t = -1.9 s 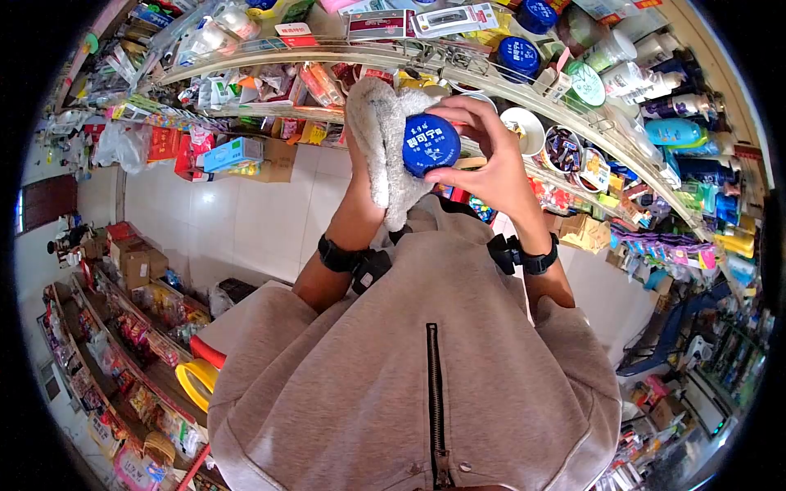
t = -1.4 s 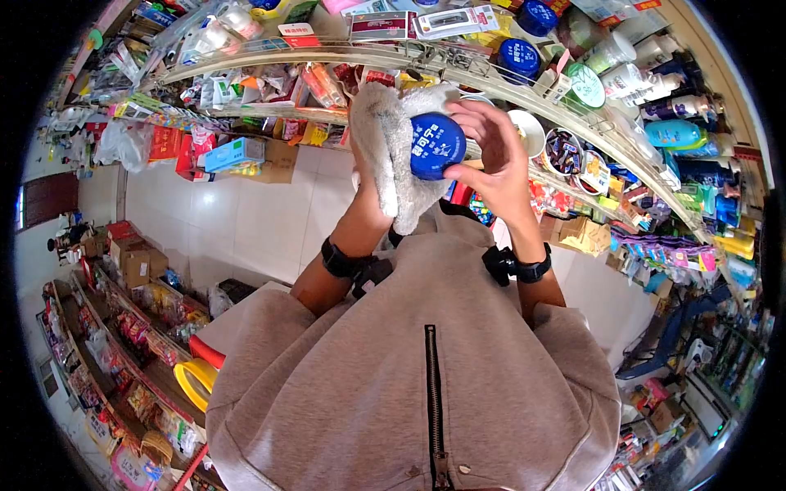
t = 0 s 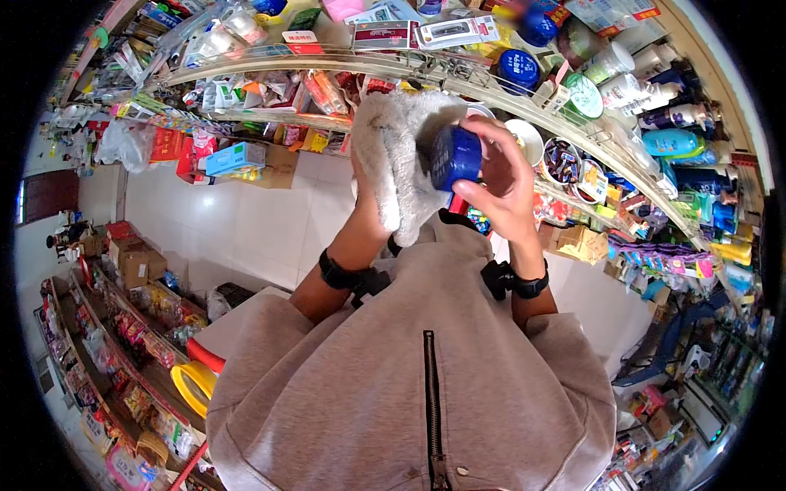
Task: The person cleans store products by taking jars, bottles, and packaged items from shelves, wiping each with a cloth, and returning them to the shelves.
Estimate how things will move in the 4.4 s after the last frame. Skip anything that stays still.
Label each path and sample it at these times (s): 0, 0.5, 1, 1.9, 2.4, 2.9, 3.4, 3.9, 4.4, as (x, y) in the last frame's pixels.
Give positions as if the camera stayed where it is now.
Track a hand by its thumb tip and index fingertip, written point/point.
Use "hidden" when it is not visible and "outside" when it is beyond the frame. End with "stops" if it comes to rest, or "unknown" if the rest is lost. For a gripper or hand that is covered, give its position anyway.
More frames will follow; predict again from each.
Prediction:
grey-white cleaning cloth: (395, 153) (379, 147) (399, 163) (364, 177) (359, 183) (369, 186) (380, 187) (380, 182) (369, 155)
round blue cream jar: (456, 157) (421, 173) (427, 177) (539, 34) (529, 51) stops
round blue cream jar: (517, 70) (517, 70) (517, 70) (517, 70) (517, 70) (517, 70) (510, 58) (506, 45) (411, 161)
left hand: (378, 125)/(428, 115) (346, 117)/(394, 109) (363, 124)/(415, 120) (312, 138)/(349, 124) (337, 140)/(334, 140) (346, 143)/(346, 142) (368, 148)/(361, 145) (359, 134)/(380, 130) (394, 133)/(419, 131)
right hand: (449, 190)/(464, 124) (435, 184)/(428, 142) (430, 187)/(430, 141) (526, 45)/(543, 30) (538, 37)/(549, 38) (554, 41)/(554, 36) (506, 63)/(534, 43) (505, 63)/(525, 25) (410, 197)/(433, 111)

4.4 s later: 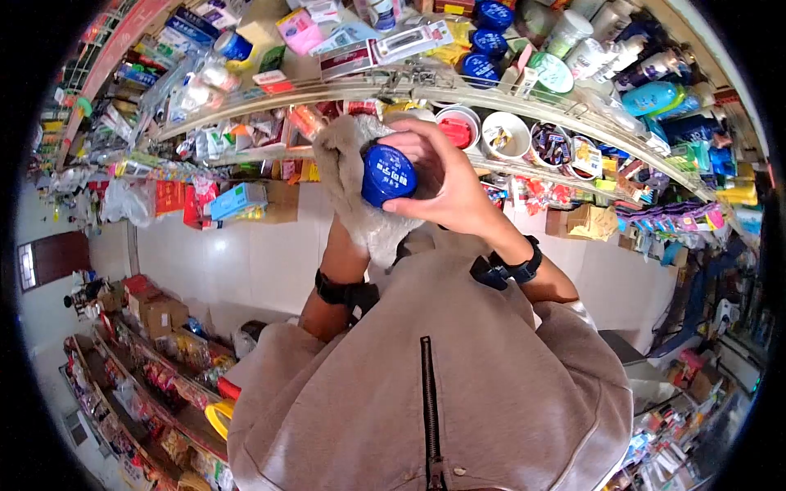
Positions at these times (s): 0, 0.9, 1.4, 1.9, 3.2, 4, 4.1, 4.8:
grey-white cleaning cloth: (350, 178) (366, 187) (362, 187) (359, 191) (392, 181) (387, 173) (400, 171) (406, 164)
round blue cream jar: (388, 176) (409, 169) (408, 174) (396, 179) (426, 190) (434, 167) (436, 177) (443, 165)
left hand: (369, 152)/(393, 145) (345, 156)/(361, 137) (336, 150)/(350, 137) (334, 159)/(361, 146) (344, 141)/(377, 131) (335, 133)/(381, 121) (348, 131)/(392, 123) (383, 160)/(393, 112)
right hand: (388, 210)/(393, 125) (400, 191)/(415, 129) (407, 197)/(404, 146) (391, 219)/(393, 140) (408, 215)/(416, 157) (439, 194)/(435, 134) (420, 206)/(428, 145) (460, 152)/(449, 135)

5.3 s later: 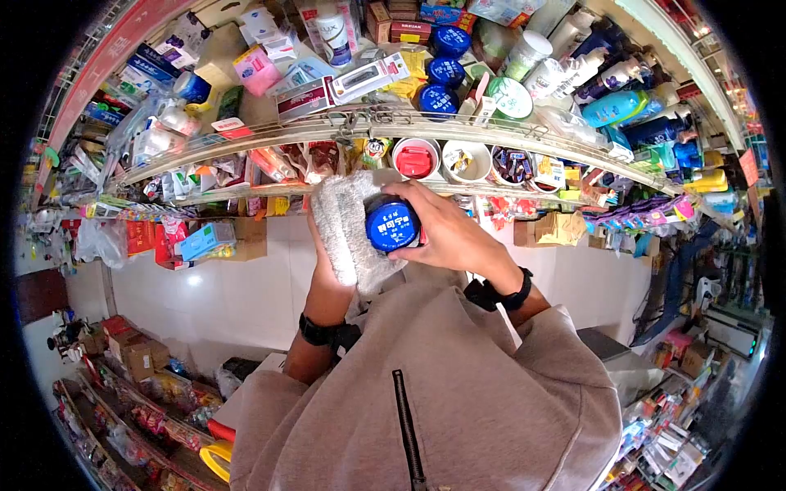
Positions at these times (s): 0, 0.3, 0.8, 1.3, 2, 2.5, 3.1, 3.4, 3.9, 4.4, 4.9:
grey-white cleaning cloth: (345, 230) (343, 234) (331, 247) (338, 252) (334, 240) (343, 241) (342, 239) (341, 237) (349, 238) (353, 247) (345, 250)
round blue cream jar: (392, 226) (435, 93) (446, 52) (449, 65) stops
round blue cream jar: (437, 102) (437, 102) (437, 102) (413, 142) (361, 233) (389, 227) (385, 230) (392, 228) (395, 225) (390, 226) (369, 233)
left hand: (319, 199)/(349, 180) (298, 198)/(347, 184) (283, 215)/(315, 196) (296, 212)/(323, 198) (339, 212)/(369, 191) (366, 228)/(372, 189) (315, 220)/(351, 197) (329, 228)/(335, 194) (399, 247)/(343, 189) (324, 218)/(357, 196) (308, 203)/(353, 193)
right hand: (397, 256)/(388, 191) (434, 121)/(448, 71) (446, 72)/(459, 45) (421, 106)/(443, 69) (378, 264)/(364, 200) (381, 258)/(397, 178) (393, 263)/(394, 191) (407, 244)/(402, 194) (399, 257)/(392, 192) (383, 266)/(396, 195) (365, 276)/(368, 208)

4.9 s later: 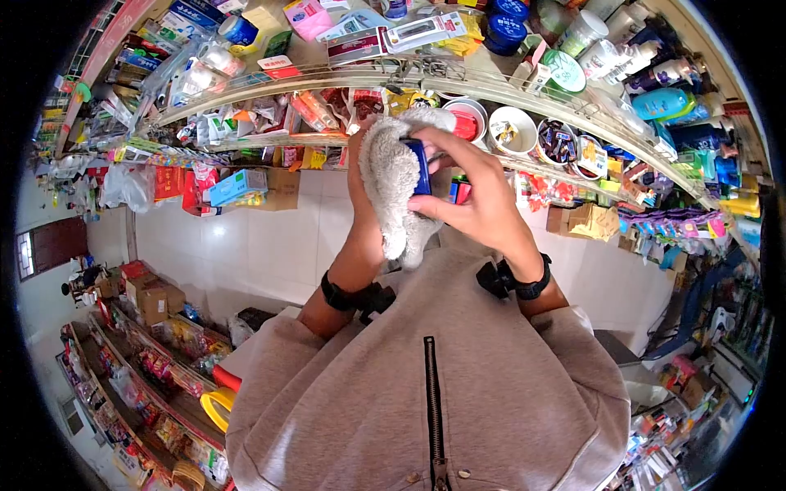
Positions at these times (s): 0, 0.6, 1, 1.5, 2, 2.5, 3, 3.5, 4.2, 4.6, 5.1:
grey-white cleaning cloth: (389, 184) (369, 163) (401, 172) (380, 188) (379, 198) (381, 168) (411, 175) (405, 191) (327, 283) (288, 317) (261, 329)
round blue cream jar: (418, 168) (450, 176) (427, 208) (499, 94) (486, 56) (499, 60) (499, 60) (499, 60) hidden hidden hidden
left hand: (356, 131)/(405, 127) (326, 127)/(345, 115) (371, 116)/(382, 118) (402, 164)/(382, 142) (375, 175)/(351, 151) (358, 149)/(355, 127) (366, 139)/(401, 123) (401, 192)/(408, 185) (287, 291)/(284, 277) (268, 300)/(272, 290) (239, 321)/(245, 315)
right hand: (409, 209)/(421, 140) (484, 171)/(440, 137) (427, 221)/(423, 181) (490, 115)/(511, 74) (486, 59)/(498, 34) (436, 190)/(446, 163) (430, 184)/(428, 168) (423, 218)/(414, 190) (393, 277)/(383, 262) (292, 357)/(283, 327) (282, 352)/(265, 332)

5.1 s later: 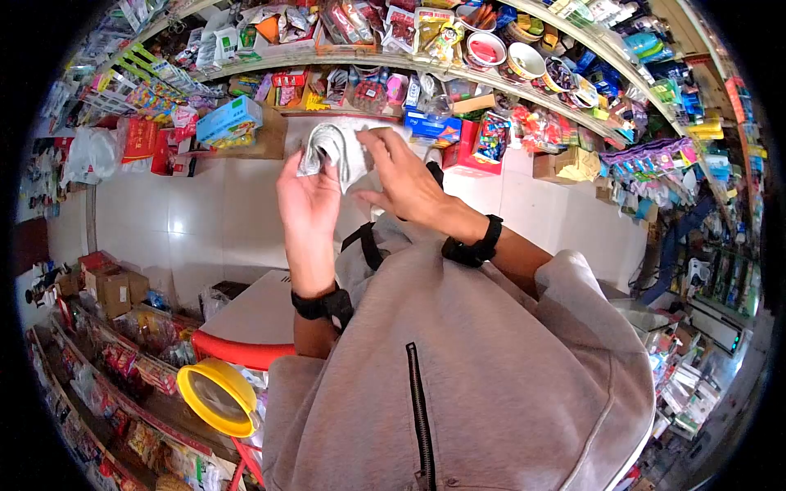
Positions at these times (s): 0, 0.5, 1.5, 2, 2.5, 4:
grey-white cleaning cloth: (339, 150) (370, 129) (366, 146) (358, 140) (365, 154) (355, 160)
left hand: (297, 149)/(311, 138) (364, 141)/(350, 111) (282, 154)/(278, 149) (285, 164)/(273, 159) (294, 174)/(277, 179) (246, 199)/(239, 197)
right hand: (364, 189)/(361, 135) (395, 117)/(382, 116) (456, 92)/(447, 92) (459, 100)/(454, 91) (458, 84)/(447, 87) (492, 99)/(489, 88)

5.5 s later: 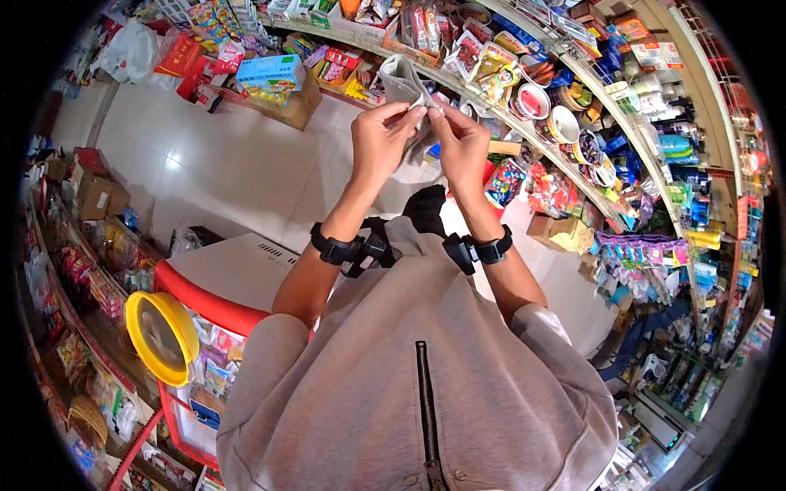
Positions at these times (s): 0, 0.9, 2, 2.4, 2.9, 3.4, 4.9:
grey-white cleaning cloth: (407, 96) (407, 137) (401, 119) (408, 117) (422, 115) (473, 132) (406, 90)
left hand: (419, 113)/(419, 109) (372, 137)/(375, 111) (351, 80)/(348, 72) (363, 108)/(371, 87) (386, 93)/(389, 80) (479, 104)/(477, 52) outside
right hand: (433, 113)/(431, 102) (443, 138)/(439, 122) (469, 93)/(466, 81) (467, 86)/(462, 75) (488, 97)/(482, 87) (490, 104)/(484, 90) (494, 114)/(486, 108)

